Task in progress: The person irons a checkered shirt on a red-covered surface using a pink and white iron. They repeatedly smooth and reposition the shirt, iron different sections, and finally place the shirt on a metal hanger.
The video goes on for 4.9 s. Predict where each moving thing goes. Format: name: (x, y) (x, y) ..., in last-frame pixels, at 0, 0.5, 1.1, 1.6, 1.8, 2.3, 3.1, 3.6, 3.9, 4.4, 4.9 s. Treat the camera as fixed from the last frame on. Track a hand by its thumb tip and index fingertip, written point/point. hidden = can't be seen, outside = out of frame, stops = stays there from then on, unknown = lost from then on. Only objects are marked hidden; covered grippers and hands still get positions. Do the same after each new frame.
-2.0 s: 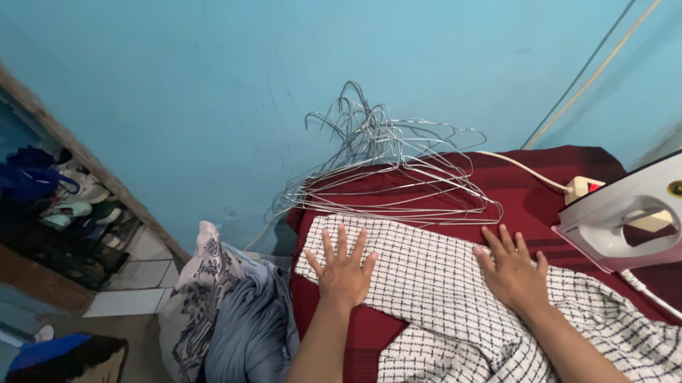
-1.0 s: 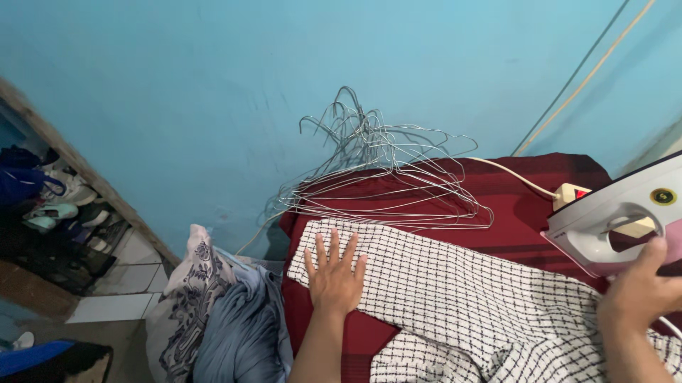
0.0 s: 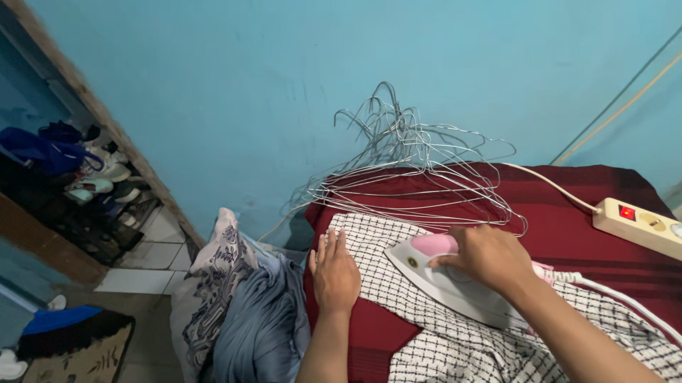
pink and white iron: (458, 279) (437, 269) (402, 257) (393, 253) (394, 252) (394, 250) (394, 254) (402, 274) (403, 278) (448, 292) (501, 293)
left hand: (347, 252)/(340, 230) (321, 246)/(308, 238) (316, 250)/(298, 239) (312, 252)/(312, 247) (313, 253)/(312, 250) (313, 252)/(311, 249) (314, 255)/(313, 251) (311, 253)/(311, 250) (308, 255)/(309, 251) (357, 255)/(354, 236) (362, 261)/(356, 237)
right hand: (429, 270)/(457, 249) (412, 262)/(435, 239) (382, 250)/(402, 228) (368, 248)/(392, 225) (367, 245)/(389, 223) (384, 249)/(380, 202) (395, 252)/(382, 208) (381, 275)/(385, 247) (381, 281)/(383, 252) (424, 292)/(423, 262) (470, 288)/(470, 256)

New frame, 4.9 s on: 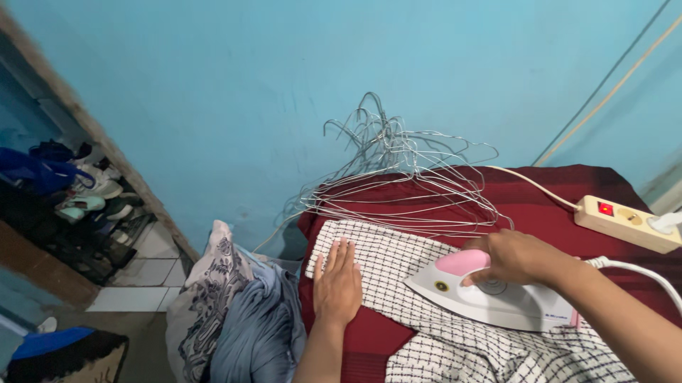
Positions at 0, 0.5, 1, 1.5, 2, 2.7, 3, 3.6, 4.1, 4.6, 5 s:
pink and white iron: (492, 290) (511, 292) (516, 278) (574, 235) (638, 197) (657, 202) (668, 205) stops
black and white checkered shirt: (474, 338) (474, 338) (474, 338) (474, 338) (474, 338) (474, 338) (495, 314) (494, 305) (434, 300) (437, 284) (437, 302)
left hand: (357, 265)/(350, 242) (369, 262)/(354, 238) (383, 265)/(379, 238) (378, 264)/(379, 237) (377, 264)/(379, 238) (378, 263)/(378, 238) (379, 264)/(378, 237) (436, 223)/(456, 217) (357, 215)/(352, 214) (266, 196)/(266, 202) (333, 241)/(301, 223)
right hand: (463, 287)/(462, 256) (486, 291)/(477, 255) (493, 272)/(500, 240) (555, 228)/(565, 203) (646, 212)/(652, 206) outside (598, 306)/(615, 314) (455, 222)/(450, 206) (537, 305)/(518, 295) (527, 203)/(529, 209) (456, 262)/(452, 258)

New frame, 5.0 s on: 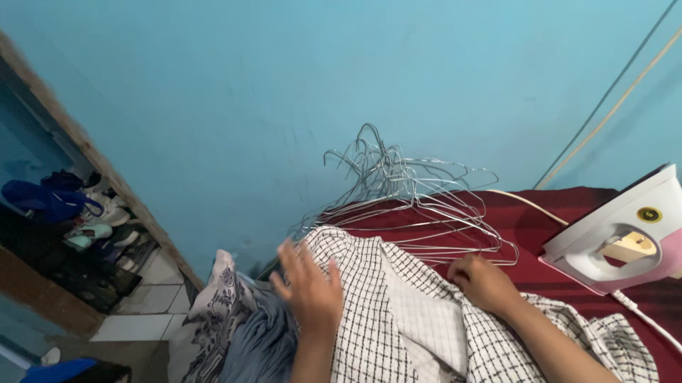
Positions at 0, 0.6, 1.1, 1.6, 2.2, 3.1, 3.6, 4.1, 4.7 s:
black and white checkered shirt: (437, 319) (433, 310) (433, 310) (433, 310) (431, 286) (434, 297) (431, 287) (431, 273) (435, 280)
bunch of wire hangers: (407, 205) (405, 190) (409, 191) (413, 192) (395, 167) stops
left hand: (334, 260)/(303, 242) (372, 280)/(361, 242) (364, 285)/(371, 244) (352, 288)/(363, 242) (358, 198)/(345, 219) (390, 277)/(363, 289) (368, 225)/(368, 235) (378, 257)/(368, 223) (415, 291)/(415, 283)
right hand: (455, 278)/(452, 274) (436, 221)/(437, 216) (439, 235)/(437, 228) (450, 239)/(453, 234) (476, 213)/(478, 203) (498, 264)/(513, 275) (516, 205)/(521, 209) (447, 238)/(450, 226) (437, 275)/(433, 263)

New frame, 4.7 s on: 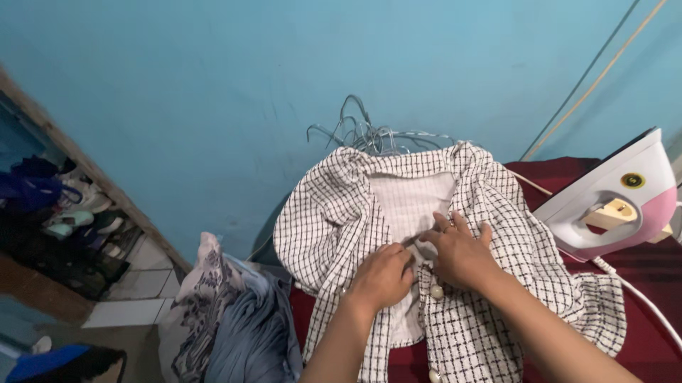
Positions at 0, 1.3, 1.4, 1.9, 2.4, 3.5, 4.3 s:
left hand: (407, 272)/(407, 265) (462, 375)/(445, 346) (462, 344)/(426, 339) (455, 329)/(442, 324) (508, 333)/(475, 311) (438, 298)/(412, 257) (444, 273)/(426, 240)
right hand: (429, 256)/(425, 243) (487, 153)/(493, 137) (467, 174)/(474, 157) (468, 254)/(491, 263) (507, 232)/(526, 238) (475, 261)/(485, 223) (463, 286)/(480, 243)

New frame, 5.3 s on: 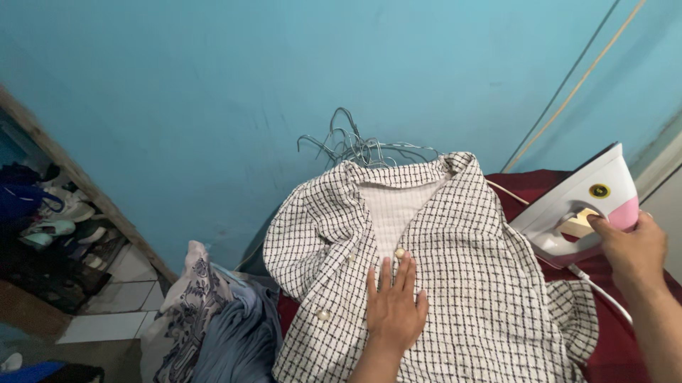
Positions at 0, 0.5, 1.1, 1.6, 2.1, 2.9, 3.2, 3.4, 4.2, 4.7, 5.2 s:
pink and white iron: (581, 207) (585, 182) (471, 283) (475, 276) (478, 314) (473, 330) (477, 321) (488, 287) (601, 212) (612, 225) (608, 229)
left hand: (424, 292)/(410, 258) (416, 279)/(399, 247) (393, 276)/(384, 272) (391, 277)/(382, 274) (386, 274)/(384, 279) (361, 283)/(360, 254) (366, 280)/(361, 254) (366, 279)/(360, 254) (366, 278)/(359, 254) (365, 280)/(357, 256) (365, 274)/(361, 246)
right hand: (593, 218)/(610, 215) (572, 161)/(583, 161) (436, 258)/(461, 246) (445, 253)/(462, 238) (446, 305)/(462, 282) (439, 320)/(464, 300) (442, 307)/(465, 286) (462, 265)/(485, 250) (595, 191)/(626, 189) (620, 232)/(623, 236) (636, 252)/(627, 249)

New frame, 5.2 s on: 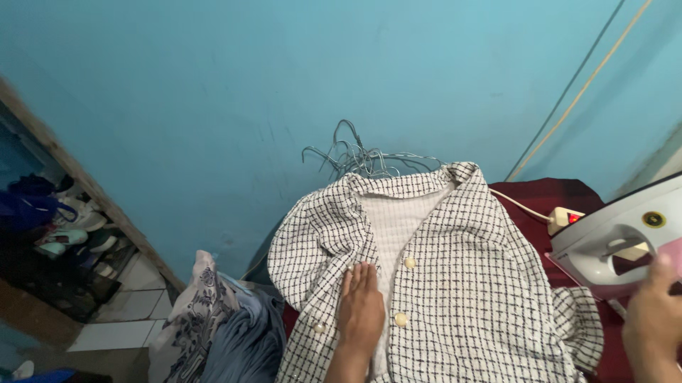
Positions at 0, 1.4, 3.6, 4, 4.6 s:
pink and white iron: (627, 240) (612, 244) (611, 240) (568, 218) (417, 303)
left hand: (373, 286)/(369, 258) (404, 302)/(390, 270) (404, 297)/(383, 272) (351, 264)/(361, 256) (315, 257)/(335, 251)
right hand: (657, 264)/(647, 261) (399, 237)/(413, 214) (630, 254)/(624, 250) (568, 211)/(581, 199) (387, 275)/(410, 267)

